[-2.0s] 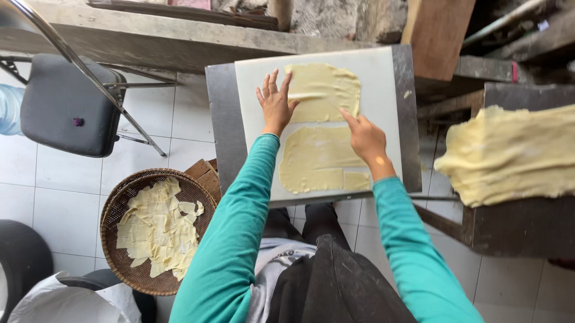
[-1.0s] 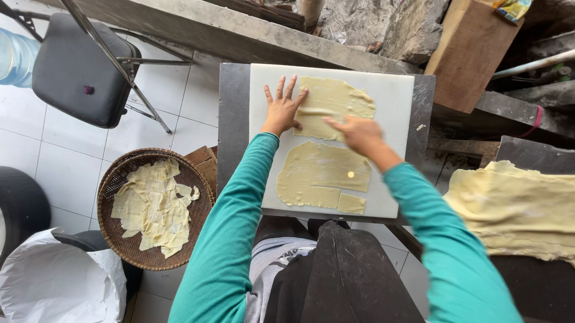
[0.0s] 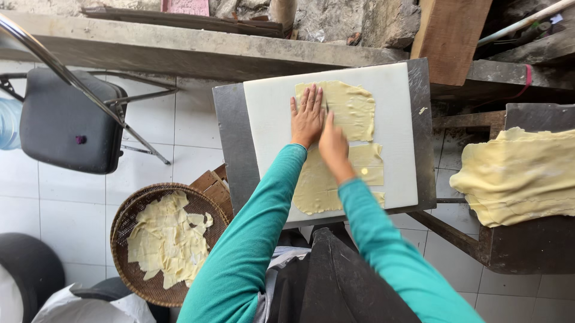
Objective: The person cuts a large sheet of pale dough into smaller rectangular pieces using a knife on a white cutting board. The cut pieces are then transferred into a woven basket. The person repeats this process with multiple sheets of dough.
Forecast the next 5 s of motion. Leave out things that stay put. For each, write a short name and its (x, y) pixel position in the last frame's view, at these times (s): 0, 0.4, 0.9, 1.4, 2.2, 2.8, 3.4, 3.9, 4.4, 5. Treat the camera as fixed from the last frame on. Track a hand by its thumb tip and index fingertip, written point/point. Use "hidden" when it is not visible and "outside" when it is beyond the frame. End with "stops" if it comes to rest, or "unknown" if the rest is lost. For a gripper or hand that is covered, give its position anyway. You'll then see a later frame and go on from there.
small knife with teal handle: (328, 111) (359, 103) (356, 151) (408, 160) (263, 190) (192, 218) (361, 201) (485, 198) outside outside
white cutting board: (332, 144) (332, 144) (332, 144) (325, 145) (222, 274) (204, 294) (264, 202) (349, 154) stops
squarish wrinkled dough piece: (336, 111) (336, 111) (336, 111) (322, 116) (192, 252) (144, 299) hidden hidden hidden hidden
rounded oblong dough piece: (334, 179) (334, 179) (334, 179) (324, 183) (243, 277) (164, 307) hidden hidden hidden hidden
pale dough sheet with rounded end: (519, 176) (519, 176) (519, 176) (519, 176) (519, 176) (519, 176) (519, 176) (519, 176) (571, 169) outside
left hand: (322, 111)/(318, 90) (345, 118)/(345, 95) (355, 114)/(354, 92) (257, 191)/(245, 192) outside outside (205, 267)/(209, 263) (306, 196)/(294, 192) (457, 157)/(441, 156) (461, 172)/(456, 172)
right hand: (325, 130)/(333, 114) (358, 114)/(362, 101) (353, 174)/(358, 154) (400, 169)/(404, 166) (266, 204)/(273, 204) (205, 229)/(213, 218) (349, 196)/(356, 196) (481, 190)/(480, 187) outside outside

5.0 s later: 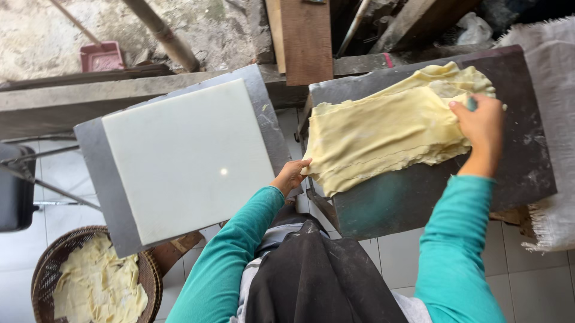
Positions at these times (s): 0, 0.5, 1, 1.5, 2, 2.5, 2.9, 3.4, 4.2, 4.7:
small knife with teal handle: (472, 102) (314, 109) (298, 57) (268, 127) (226, 141) (227, 210) (218, 164) (242, 183) (253, 172) (244, 121)
pale dough sheet with rounded end: (388, 133) (187, 185) (126, 153) (116, 165) (54, 168) (54, 168) (54, 168) (103, 177) (166, 191) (171, 189)
rectangular dough half with crinkled end: hidden hidden hidden hidden hidden (241, 146) (223, 123) (183, 117) (183, 117) (157, 120)
left hand: (310, 159)/(311, 160) (236, 167)/(272, 168) (85, 156)/(95, 152) (116, 170)/(112, 170) (146, 173)/(130, 158) (215, 143)/(209, 135) (196, 105)/(191, 101) (148, 170)/(127, 158) (167, 213)/(164, 215) (166, 139)/(154, 144)
right hand: (452, 104)/(466, 108) (268, 120)/(283, 113) (275, 62)/(291, 67) (260, 137)/(268, 139) (227, 151)/(231, 148) (225, 219)/(232, 221) (208, 177)/(219, 172) (235, 184)/(242, 183) (247, 184)/(258, 175) (230, 121)/(242, 123)

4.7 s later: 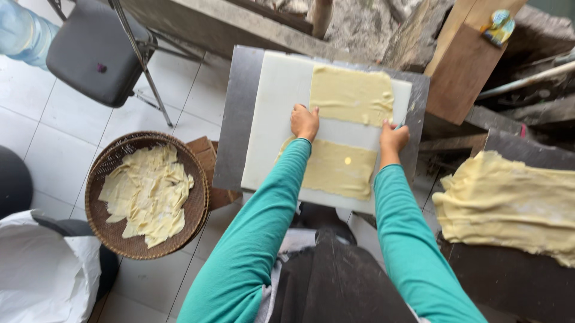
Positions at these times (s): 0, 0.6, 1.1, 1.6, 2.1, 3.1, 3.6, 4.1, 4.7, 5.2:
small knife with teal handle: (398, 127) (401, 124) (292, 159) (392, 181) (302, 168) (312, 186) (329, 146) (350, 174) (380, 212) (336, 102)
left hand: (316, 108)/(302, 107) (316, 106)/(300, 95) (276, 179)/(291, 147) (272, 173)/(284, 141) (282, 176)/(295, 142) (311, 159)/(312, 139) (320, 163)/(322, 144) (337, 172)/(338, 150) (322, 160)/(315, 142) (303, 107)/(297, 80)
right hand: (383, 120)/(392, 127) (385, 129)/(404, 127) (301, 164)/(291, 157) (403, 192)/(391, 178) (316, 173)/(306, 165) (307, 207)/(316, 185) (327, 159)/(334, 145) (345, 186)/(355, 172) (367, 215)/(382, 207) (344, 112)/(342, 108)

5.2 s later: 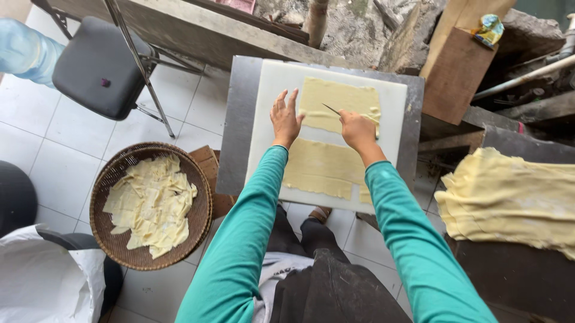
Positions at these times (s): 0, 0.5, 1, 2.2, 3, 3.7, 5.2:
small knife with teal handle: (335, 111) (340, 106) (343, 112) (324, 132) (349, 149) (388, 149) (183, 176)
white cutting board: (325, 136) (325, 136) (325, 136) (325, 136) (325, 136) (325, 136) (182, 245)
left hand: (303, 117)/(296, 91) (311, 120)/(321, 85) (312, 126)/(317, 86) (324, 103)/(323, 83) (351, 109)/(350, 89) (350, 104)/(347, 83) (170, 321)/(178, 319)
right hand: (343, 121)/(341, 118) (355, 109)/(350, 108) (352, 117)/(345, 114) (318, 152)/(327, 130) (350, 160)/(351, 145) (376, 161)/(393, 144) (181, 189)/(191, 187)

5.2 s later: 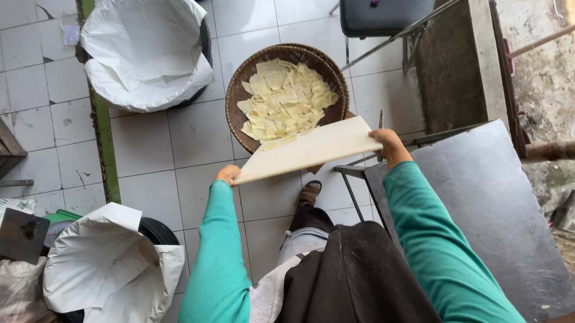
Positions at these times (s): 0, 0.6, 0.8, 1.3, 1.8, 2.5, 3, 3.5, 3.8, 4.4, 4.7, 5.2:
small knife with teal handle: (380, 127) (452, 278) outside outside outside outside outside outside outside outside (513, 322) (518, 274)
white cutting board: (307, 151) (398, 193) (455, 234) (487, 262) stops
long ragged dough sheet: outside outside outside outside outside outside outside outside (563, 305) (473, 247) (479, 247) (480, 255)
left hand: (238, 171)/(240, 176) (320, 166)/(309, 161) (395, 190)/(378, 173) (465, 300)/(474, 290) outside outside outside (445, 261)/(442, 261) (489, 199)/(497, 199) (435, 200)/(427, 192) (436, 195)/(431, 182) (456, 201)/(449, 181)
right hand: (367, 131)/(367, 137) (447, 270)/(439, 276) (473, 319)/(467, 322) outside outside outside outside outside outside outside (509, 315)/(520, 316) (499, 271)/(518, 279)

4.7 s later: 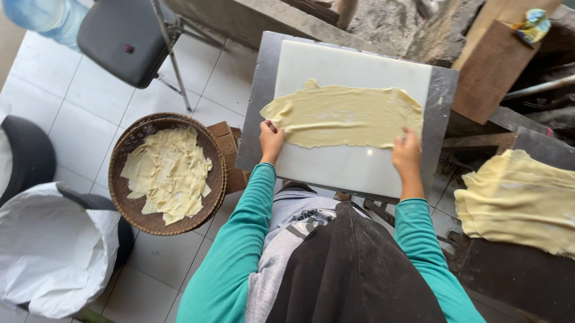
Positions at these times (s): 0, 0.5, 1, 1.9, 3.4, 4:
small knife with teal handle: (405, 136) (372, 106) (439, 150) (294, 104) (302, 146) (292, 111)
long ragged dough sheet: (343, 117) (350, 120) (353, 122) stops
small dough scrap: hidden hidden hidden (276, 112) (213, 137) hidden
left hand: (280, 125)/(269, 121) (290, 116)/(271, 110) (313, 145)/(314, 141) (281, 112)/(274, 105) (213, 125)/(201, 121) (287, 129)/(293, 100)
right hand: (398, 136)/(405, 127) (363, 119)/(376, 109) (425, 151)/(434, 153) (313, 109)/(292, 103) (306, 157)/(305, 138) (311, 116)/(292, 113)

